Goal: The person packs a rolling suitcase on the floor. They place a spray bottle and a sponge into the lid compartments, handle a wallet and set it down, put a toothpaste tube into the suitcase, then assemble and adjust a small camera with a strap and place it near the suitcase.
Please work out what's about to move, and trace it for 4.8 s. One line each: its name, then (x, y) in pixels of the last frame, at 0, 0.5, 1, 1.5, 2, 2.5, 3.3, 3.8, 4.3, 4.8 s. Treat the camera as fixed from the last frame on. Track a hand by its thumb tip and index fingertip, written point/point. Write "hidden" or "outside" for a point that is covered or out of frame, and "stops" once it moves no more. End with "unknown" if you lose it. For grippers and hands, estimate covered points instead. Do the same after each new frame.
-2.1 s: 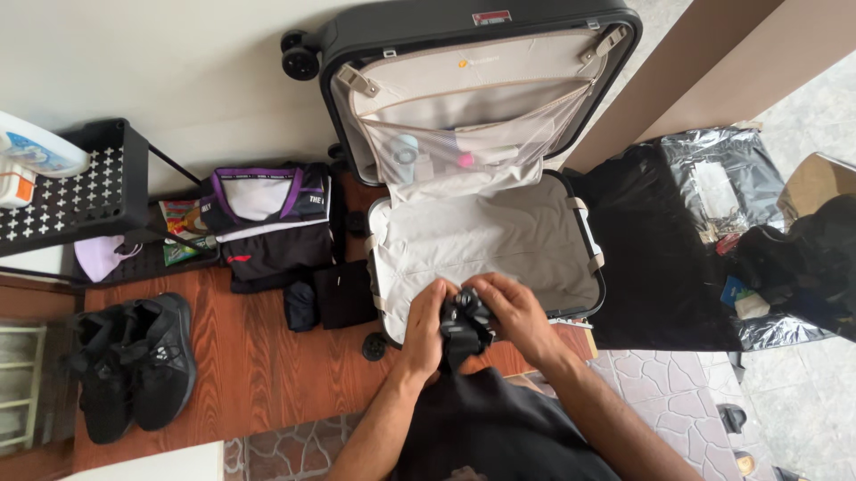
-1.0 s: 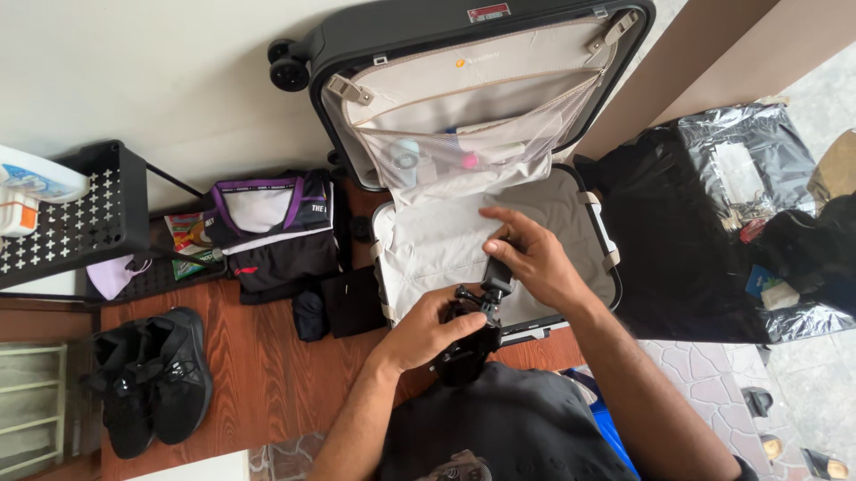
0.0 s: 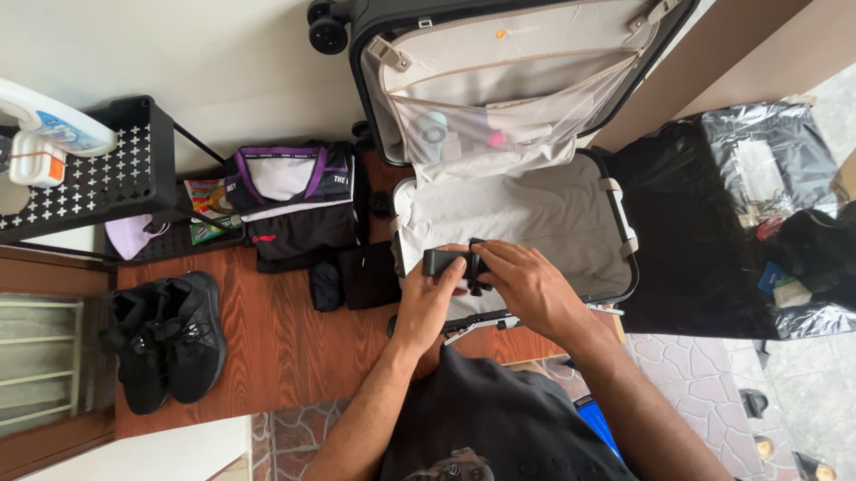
black phone holder clamp: (444, 263) (441, 262) (458, 263) (461, 246) (458, 232) (453, 223) (442, 217) stops
black camera mount with strap: (477, 267) (475, 297) (490, 292) (498, 273) (491, 260) (487, 250) (480, 242) (478, 239) (475, 240) (480, 231)
left hand: (461, 261)/(467, 250) (459, 254)/(486, 256) (477, 260)/(498, 271) (480, 239)/(507, 241) (479, 226)/(507, 225) (473, 216)/(503, 214) (455, 208)/(496, 214) (455, 210)/(491, 213) (451, 211)/(487, 216) (450, 206)/(482, 206)
right hand: (485, 279)/(479, 246) (478, 290)/(479, 270) (489, 291)/(494, 286) (499, 276)/(501, 257) (498, 255)/(498, 239) (493, 254)/(494, 235) (483, 246)/(489, 220) (481, 250)/(484, 223) stops

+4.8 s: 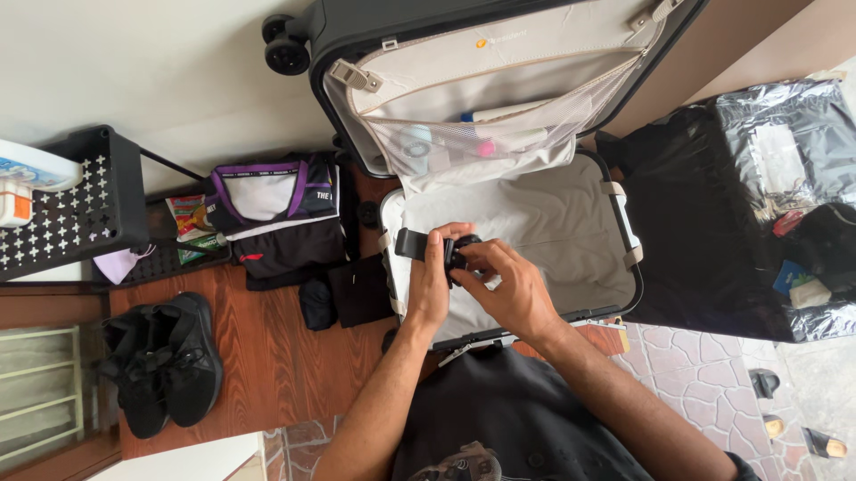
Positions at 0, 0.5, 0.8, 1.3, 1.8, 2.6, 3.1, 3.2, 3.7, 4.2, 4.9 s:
black phone holder clamp: (417, 246) (417, 246) (427, 248) (418, 254) (419, 279) (430, 309) (447, 298) (451, 294) (460, 291) (429, 287) (390, 306)
black camera mount with strap: (463, 258) (469, 264) (471, 273) (487, 273) (482, 299) (470, 323) (489, 308) (496, 301) (495, 309) (495, 312) (447, 330)
left hand: (429, 233)/(465, 228) (422, 234)/(471, 233) (430, 235)/(476, 230) (429, 242)/(455, 231) (413, 273)/(428, 271) (432, 314)/(423, 310) (450, 320)/(444, 301) (453, 320)/(449, 302) (456, 310)/(459, 283) (431, 294)/(417, 263) (382, 307)/(375, 279)
right hand: (459, 277)/(465, 251) (487, 251)/(484, 240) (482, 256)/(478, 246) (473, 281)/(477, 251) (501, 280)/(482, 251) (444, 321)/(448, 300) (467, 293)/(470, 279) (472, 286)/(477, 271) (476, 298)/(476, 282) (459, 316)/(463, 294) (419, 328)/(426, 298)

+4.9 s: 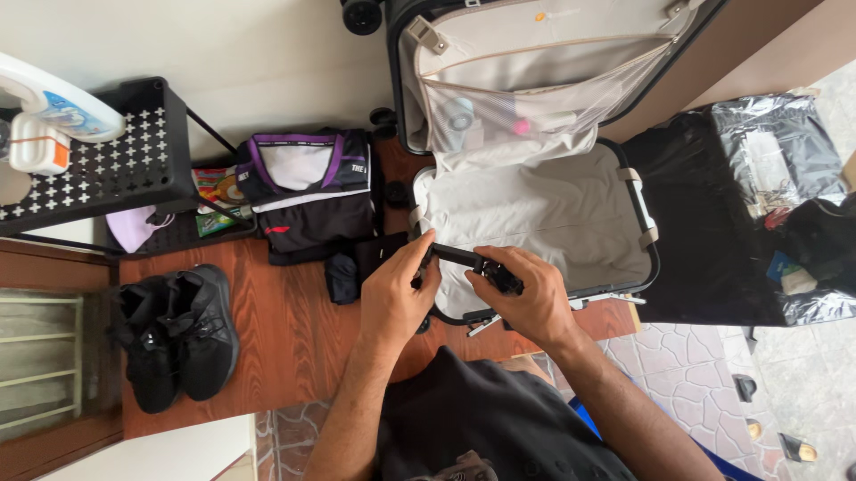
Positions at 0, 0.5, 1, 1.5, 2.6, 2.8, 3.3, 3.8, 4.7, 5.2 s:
black phone holder clamp: (444, 255) (399, 267) (412, 276) (398, 281) (465, 267) (471, 271) (478, 285) (475, 287) (492, 286) (489, 285)
black camera mount with strap: (500, 278) (459, 297) (462, 308) (453, 323) (521, 272) (528, 275) (534, 285) (528, 293) (540, 292) (535, 290)
left hand: (434, 258)/(431, 228) (386, 270)/(381, 244) (397, 286)/(379, 239) (402, 287)/(392, 254) (476, 275)/(478, 260) (482, 281)/(483, 268) (497, 303)/(497, 272) (499, 288)/(497, 281) (499, 268)/(510, 280) (495, 269)/(504, 278)
right hand: (472, 277)/(480, 248) (432, 294)/(440, 266) (430, 300)/(440, 282) (476, 271)/(454, 266) (516, 294)/(504, 249) (522, 299)/(509, 252) (524, 320)/(508, 266) (517, 338)/(510, 274) (532, 334)/(519, 270) (527, 329)/(510, 271)

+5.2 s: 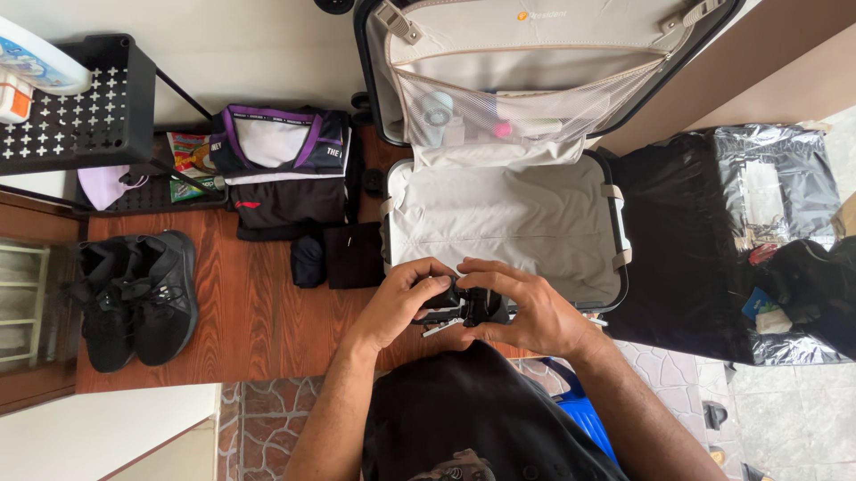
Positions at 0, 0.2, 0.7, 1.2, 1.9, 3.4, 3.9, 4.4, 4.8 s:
black phone holder clamp: (439, 294) (437, 294) (435, 286) (434, 278) (440, 269) (436, 247) (431, 244) stops
black camera mount with strap: (483, 306) (480, 304) (478, 296) (475, 287) (480, 282) (467, 233) (466, 228) (461, 236) (467, 230)
left hand: (446, 279)/(456, 288) (446, 281)/(454, 289) (445, 273)/(452, 282) (442, 263)/(451, 275) (434, 249)/(431, 220) (455, 247)/(471, 240) (448, 243)/(465, 238) stops
right hand: (468, 345)/(461, 282) (467, 343)/(465, 282) (464, 336)/(464, 273) (463, 326)/(461, 266) (463, 315)/(466, 260) (474, 262)/(480, 239) (476, 259)/(483, 241) (472, 257)/(476, 241) (472, 261)/(475, 240)

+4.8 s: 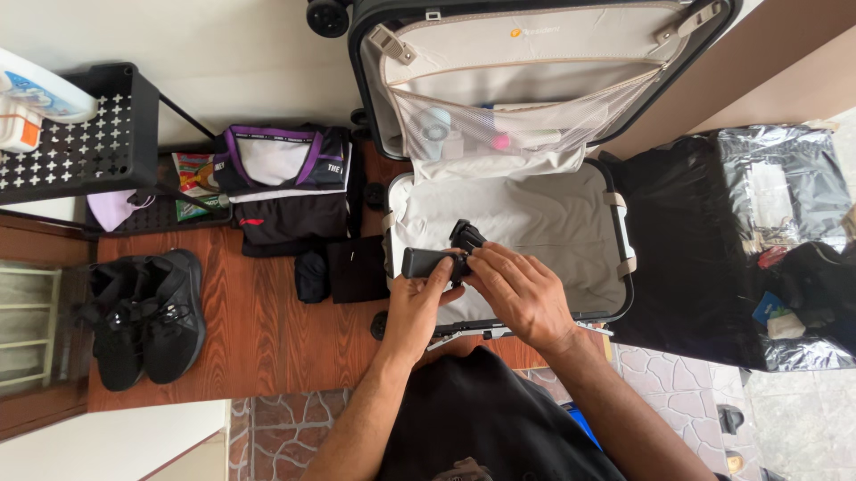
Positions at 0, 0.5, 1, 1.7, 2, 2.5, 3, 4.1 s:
black phone holder clamp: (427, 265) (431, 277) (415, 265) (415, 258) (409, 261) (400, 255) (410, 270) (415, 284)
black camera mount with strap: (465, 246) (457, 235) (455, 248) (459, 286) (454, 288) (443, 284) stops
left hand: (446, 262)/(460, 253) (456, 278)/(459, 256) (429, 267)/(449, 259) (408, 259)/(438, 260) (412, 263)/(437, 261) (407, 257)/(426, 260) (423, 270)/(438, 273) (432, 288)/(448, 279)
right hand: (471, 278)/(474, 257) (472, 276)/(473, 263) (462, 290)/(477, 248) (451, 306)/(464, 251) (447, 307)/(459, 254) (437, 310)/(443, 269) (444, 301)/(451, 275) (451, 309)/(457, 269)

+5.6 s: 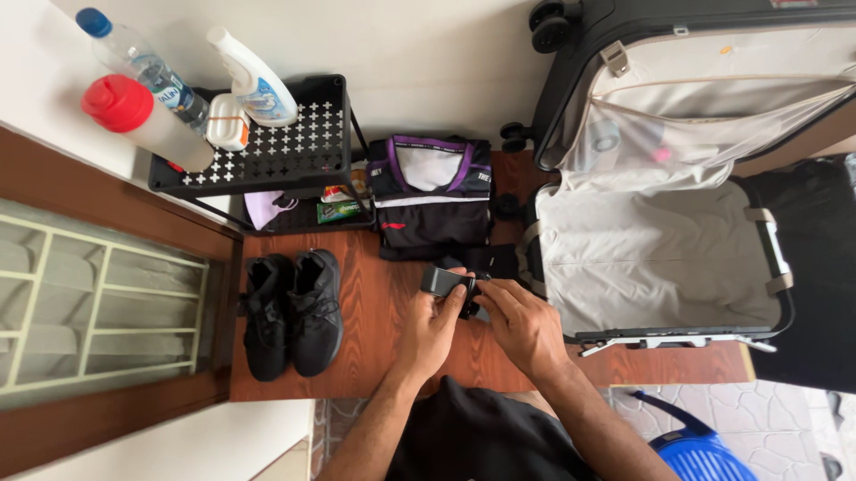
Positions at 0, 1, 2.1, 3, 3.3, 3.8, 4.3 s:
black phone holder clamp: (444, 282) (438, 281) (467, 259) (503, 298) (521, 289) (526, 255) (572, 271)
black camera mount with strap: (472, 294) (462, 279) (515, 294) (493, 341) (525, 323) (561, 293) (617, 267)
left hand: (461, 287)/(467, 271) (457, 287)/(469, 285) (483, 263)/(506, 273) (505, 310)/(498, 326) (513, 302)/(528, 307) (539, 264)/(563, 263) (600, 272)/(614, 270)
right hand: (480, 297)/(482, 282) (462, 307)/(474, 293) (488, 320)/(518, 254) (511, 293)/(509, 270) (530, 283)/(536, 258) (590, 297)/(592, 275) (629, 302)/(639, 282)

